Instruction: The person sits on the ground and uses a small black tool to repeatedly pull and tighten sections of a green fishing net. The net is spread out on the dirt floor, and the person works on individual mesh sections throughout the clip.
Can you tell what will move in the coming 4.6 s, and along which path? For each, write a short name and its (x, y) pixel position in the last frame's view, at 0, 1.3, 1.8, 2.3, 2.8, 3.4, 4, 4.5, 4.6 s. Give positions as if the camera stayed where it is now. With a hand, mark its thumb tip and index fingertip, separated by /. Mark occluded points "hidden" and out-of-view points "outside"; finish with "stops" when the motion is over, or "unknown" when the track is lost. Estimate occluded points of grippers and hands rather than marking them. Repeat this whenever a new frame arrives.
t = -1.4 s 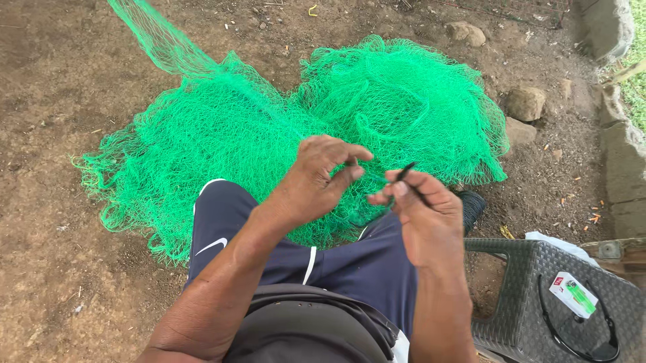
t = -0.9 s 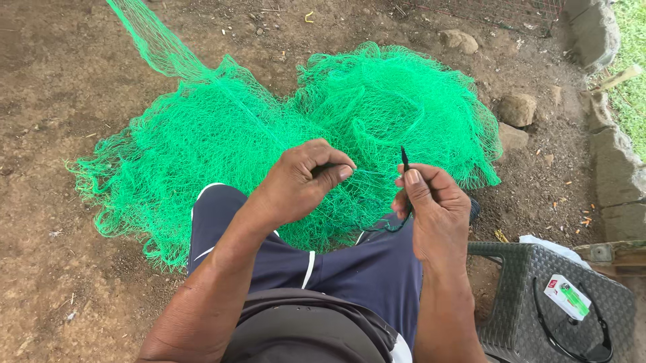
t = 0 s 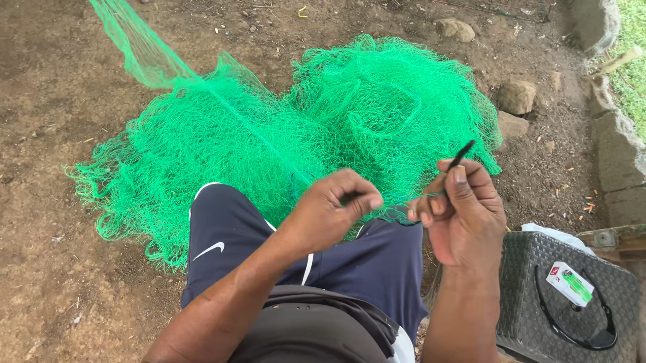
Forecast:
green fishing net: (278, 149) (293, 136) (290, 137) (287, 138) stops
black cord with needle-like tip: (451, 165) (417, 151) (402, 161) (384, 176) (375, 183) (409, 167) (433, 154) (431, 146) (431, 147)
left hand: (380, 204)/(378, 203) (361, 166)/(360, 162) (360, 166)/(359, 163) (365, 167)/(365, 165) (373, 167)/(372, 166) (365, 173)/(375, 151) (364, 169)/(365, 163) (355, 177)/(361, 166) (353, 171)/(359, 162)
right hand: (460, 172)/(445, 168) (419, 159)/(416, 147) (408, 166)/(401, 157) (393, 179)/(384, 170) (392, 172)/(387, 157) (403, 172)/(399, 160) (431, 160)/(428, 145) (432, 153)/(434, 144) (431, 153)/(433, 144)

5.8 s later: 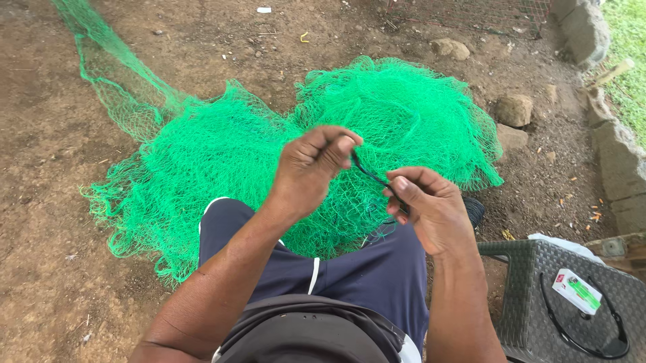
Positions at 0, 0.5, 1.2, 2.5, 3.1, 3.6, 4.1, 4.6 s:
black cord with needle-like tip: (369, 174) (387, 171) (425, 157) (369, 167) (401, 165) (413, 159) (380, 175) (378, 171)
left hand: (352, 144)/(360, 145) (369, 169)/(375, 160) (356, 170)/(359, 168) (343, 136)/(355, 137) (362, 165)/(366, 154) (355, 155)/(352, 156) (357, 167)/(365, 161) (370, 177)/(379, 168)
right hand: (399, 178)/(392, 173) (384, 179)/(380, 169) (421, 165)/(415, 154) (396, 181)/(390, 170) (397, 175)/(393, 168) (413, 165)/(409, 162) (387, 181)/(384, 174) (388, 177)/(380, 173)

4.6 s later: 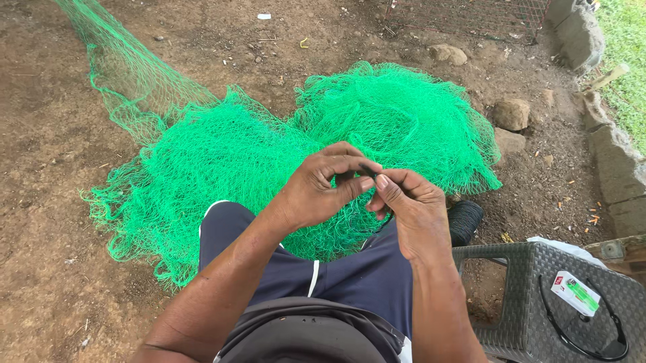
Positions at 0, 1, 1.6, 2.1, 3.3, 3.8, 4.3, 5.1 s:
green fishing net: (282, 155) (278, 155) (276, 171) (269, 192) (247, 191) (247, 196) (246, 194) (252, 197)
black cord with needle-like tip: (374, 175) (406, 175) (409, 182) (382, 200) (366, 203) (404, 198) (446, 186) (386, 210)
left hand: (367, 180)/(375, 172) (356, 176)/(361, 170) (352, 194)/(356, 189) (357, 200)/(358, 193) (355, 185)/(365, 190) (356, 199)/(364, 182) (351, 208)/(351, 202) (365, 192)/(370, 186)
right hand: (384, 181)/(377, 177) (407, 183)/(403, 176) (411, 192)/(410, 183) (394, 203)/(392, 196) (390, 204)/(388, 187) (402, 208)/(404, 198) (441, 199)/(432, 195) (398, 217)/(392, 207)

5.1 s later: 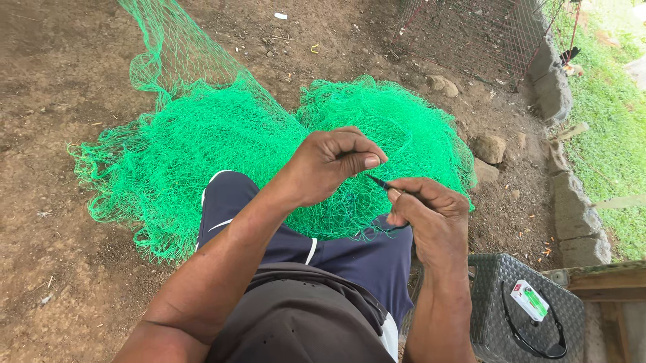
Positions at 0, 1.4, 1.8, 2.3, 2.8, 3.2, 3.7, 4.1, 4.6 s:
black cord with needle-like tip: (387, 186) (422, 167) (427, 156) (391, 168) (386, 165) (386, 156) (391, 164) (436, 161) (414, 160)
left hand: (377, 163)/(381, 160) (362, 151)/(366, 146) (367, 153)/(373, 147) (372, 151)/(375, 147) (374, 155)/(381, 154) (373, 131)/(371, 137) (390, 157)/(392, 155) (370, 157)/(374, 149) (375, 151)/(370, 146)
right hand: (396, 192)/(392, 183) (421, 177)/(415, 172) (425, 164)/(422, 158) (399, 174)/(397, 168) (395, 173)/(389, 169) (404, 172)/(399, 164) (391, 170)/(391, 162) (433, 171)/(429, 166) (411, 165)/(413, 160)

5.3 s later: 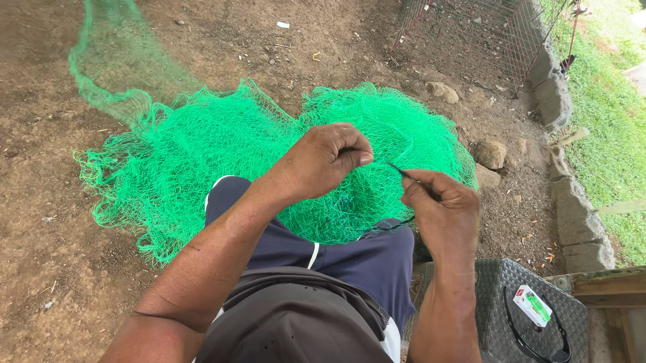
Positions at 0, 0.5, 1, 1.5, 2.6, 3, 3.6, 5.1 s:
black cord with needle-like tip: (405, 174) (410, 175) (392, 178) (389, 176) (428, 164) (420, 162) (392, 173) (431, 163)
left hand: (370, 159)/(366, 156) (366, 162)/(370, 157) (375, 159)/(380, 154) (384, 165)/(390, 160) (370, 158)/(371, 154) (373, 159)/(366, 156) (384, 156)/(382, 159) (376, 160)/(378, 156)
right hand: (405, 181)/(406, 175) (412, 181)/(411, 173) (394, 185)/(393, 177) (398, 184)/(392, 178) (427, 175)/(423, 169) (420, 171)/(420, 162) (399, 178)/(394, 171) (431, 174)/(428, 169)

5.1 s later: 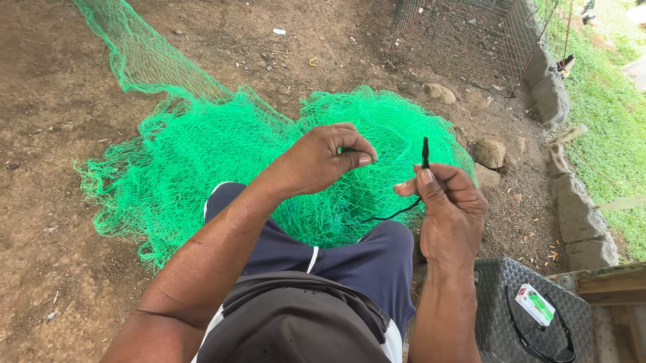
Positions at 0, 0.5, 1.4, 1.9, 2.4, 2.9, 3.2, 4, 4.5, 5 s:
black cord with needle-like tip: (425, 163) (429, 162) (392, 177) (391, 174) (376, 166) (383, 168) (413, 173) (429, 168) (403, 165) (384, 165)
left hand: (371, 162)/(373, 157) (369, 159)/(370, 157) (383, 158)/(386, 155) (385, 173)/(397, 167) (367, 122)/(372, 127) (392, 144)/(389, 151) (369, 160)/(374, 152) (370, 159)/(367, 157) (365, 152)/(369, 152) (370, 154)/(381, 151)
right hand: (426, 174)/(423, 169) (428, 172)/(425, 167) (401, 183)/(398, 175) (402, 178)/(397, 174) (398, 189)/(394, 179) (380, 180)/(380, 168) (407, 182)/(405, 175) (428, 177)/(426, 168) (409, 173)/(411, 166) (388, 172)/(388, 165)

